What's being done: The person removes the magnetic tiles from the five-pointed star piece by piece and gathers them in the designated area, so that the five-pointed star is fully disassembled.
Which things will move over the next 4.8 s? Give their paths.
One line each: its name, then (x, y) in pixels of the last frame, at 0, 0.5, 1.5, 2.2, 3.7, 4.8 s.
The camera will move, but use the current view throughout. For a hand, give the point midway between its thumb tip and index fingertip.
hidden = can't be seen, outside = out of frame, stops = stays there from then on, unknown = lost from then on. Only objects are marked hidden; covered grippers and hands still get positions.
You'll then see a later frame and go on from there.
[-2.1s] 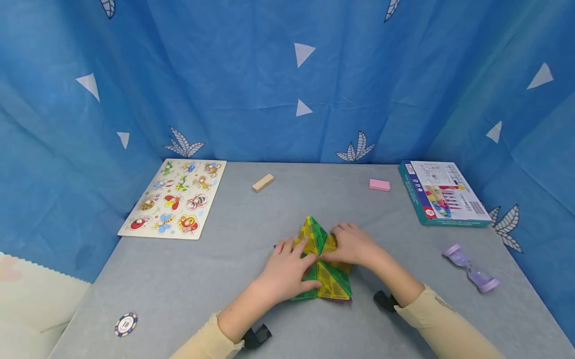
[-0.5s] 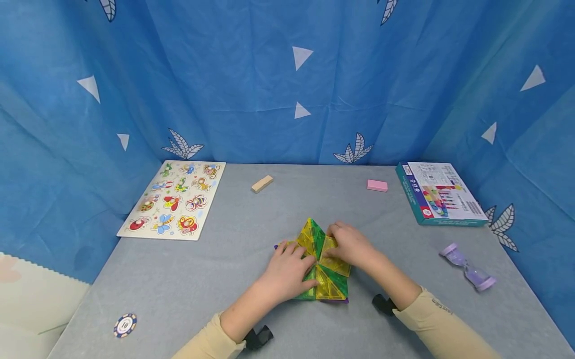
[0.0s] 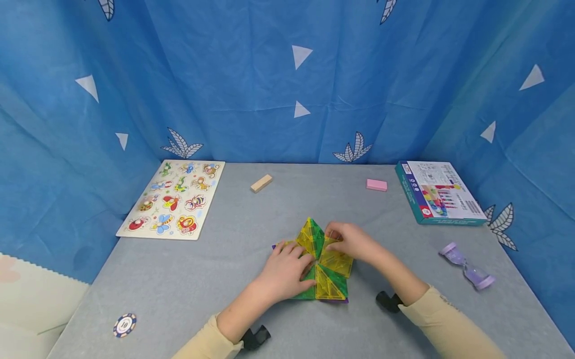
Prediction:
yellow right-triangle magnetic tile: (339, 262) (339, 260) (335, 246) (318, 228) (368, 209) (370, 207)
small yellow triangular magnetic tile: hidden hidden hidden hidden (298, 212) (320, 210)
yellow right-triangle magnetic tile: (329, 244) (329, 244) (326, 232) (305, 215) (286, 218) (294, 214)
left hand: (312, 279) (313, 277) (312, 275) (312, 227) (287, 222) (295, 213)
right hand: (326, 246) (329, 242) (335, 222) (322, 209) (374, 201) (324, 213)

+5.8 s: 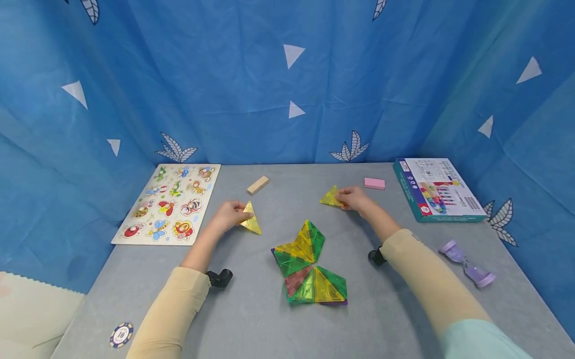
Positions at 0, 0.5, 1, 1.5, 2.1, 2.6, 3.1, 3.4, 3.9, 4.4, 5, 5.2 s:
green right-triangle magnetic tile: (336, 280) (336, 280) (336, 280) (336, 280) (339, 283) (340, 284) (341, 284) (340, 284) (339, 283) (338, 278) (350, 266) (352, 265)
pink triangular magnetic tile: (295, 281) (295, 281) (295, 281) hidden hidden hidden (287, 299) (287, 299) (286, 297) (286, 296) (286, 295) (288, 288)
left hand: (248, 214) (244, 208) (300, 255) (307, 289) (316, 281) (312, 285) (310, 279) (311, 276) stops
right hand: (337, 195) (342, 198) (341, 226) (325, 272) (319, 277) (319, 276) (316, 275) (314, 275) (315, 277) (320, 267) (337, 257) (339, 255)

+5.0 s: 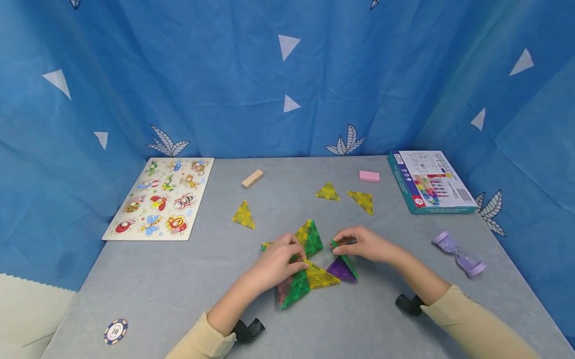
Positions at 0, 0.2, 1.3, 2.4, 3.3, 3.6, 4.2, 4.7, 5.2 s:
green right-triangle magnetic tile: (347, 259) (349, 259) (346, 243) (330, 197) (344, 227) stops
purple triangular magnetic tile: (340, 270) (341, 268) hidden (311, 219) (277, 199) (269, 198) stops
yellow right-triangle magnetic tile: (319, 277) (318, 277) (316, 273) (316, 273) (316, 273) (316, 273) (316, 273) (314, 273) (324, 262)
left hand: (307, 268) (306, 268) (317, 235) (305, 215) (273, 191) (265, 190) (296, 254) (300, 271) (299, 273)
right hand: (333, 250) (335, 248) (335, 231) (337, 205) (351, 223) (352, 222) (322, 261) (314, 275) (328, 264)

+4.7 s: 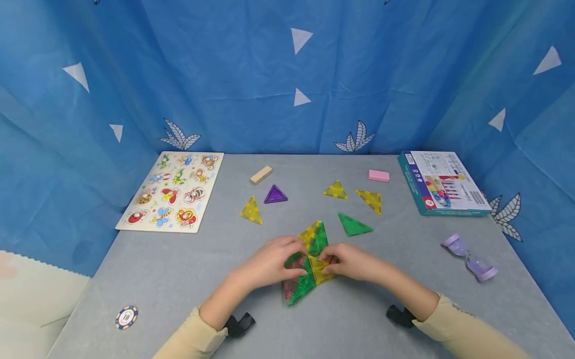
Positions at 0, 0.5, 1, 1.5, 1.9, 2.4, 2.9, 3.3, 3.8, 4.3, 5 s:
yellow right-triangle magnetic tile: (321, 270) (332, 260) (395, 228) (400, 233) stops
green right-triangle magnetic tile: (320, 239) (320, 239) (320, 239) (320, 239) (320, 239) (316, 248) (316, 244) (332, 230) (344, 223) (342, 219) (328, 208)
small yellow triangular magnetic tile: hidden hidden hidden hidden hidden hidden hidden (322, 243) (337, 239) (336, 234) (306, 218)
left hand: (307, 268) (305, 269) (305, 270) (306, 270) (306, 268) (307, 268) (307, 268) (306, 267) (306, 268) (306, 260) (300, 225)
right hand: (321, 272) (335, 262) (396, 227) (402, 229) (350, 232) (312, 251) (316, 248) (330, 233) (352, 226) (352, 220) (346, 206)

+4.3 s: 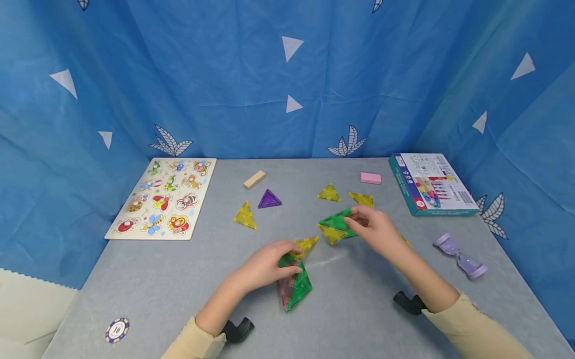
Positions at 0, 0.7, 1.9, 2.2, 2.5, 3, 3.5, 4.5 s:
green right-triangle magnetic tile: (338, 220) (324, 210) (299, 222) stops
small yellow triangular magnetic tile: (332, 235) (303, 221) (296, 179) stops
green right-triangle magnetic tile: (302, 288) (302, 288) (302, 288) (302, 288) (302, 288) (303, 286) (303, 288) (320, 279)
left hand: (303, 263) (296, 228) (293, 178) (287, 177) (299, 206) (303, 269) (295, 276) (292, 276)
right hand: (347, 222) (341, 208) (307, 219) (320, 216) (324, 233) (306, 280) (306, 285) (329, 274)

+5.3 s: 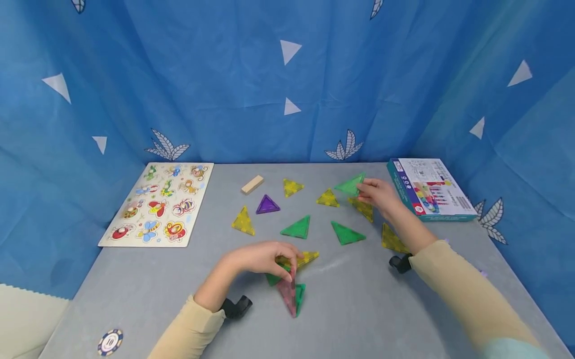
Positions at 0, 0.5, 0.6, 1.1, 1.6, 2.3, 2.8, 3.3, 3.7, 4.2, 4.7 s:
green right-triangle magnetic tile: (351, 186) (335, 175) stops
yellow right-triangle magnetic tile: (307, 258) (307, 258) (307, 258) (307, 258) (303, 259) (312, 242) (356, 233) (377, 268) stops
pink triangular magnetic tile: (287, 294) (288, 295) (288, 295) (288, 293) (287, 292) (285, 291) (285, 291) (285, 291) (285, 290) (285, 290) (296, 284)
small green triangular magnetic tile: (300, 294) (300, 294) (300, 294) (300, 294) (300, 294) (300, 294) (300, 294) (300, 294) (300, 294) (297, 295) (310, 285)
right hand: (359, 184) (342, 176) (342, 177) (333, 201) (302, 264) (317, 247) (362, 238) (384, 267) (353, 259) (294, 292) (308, 283)

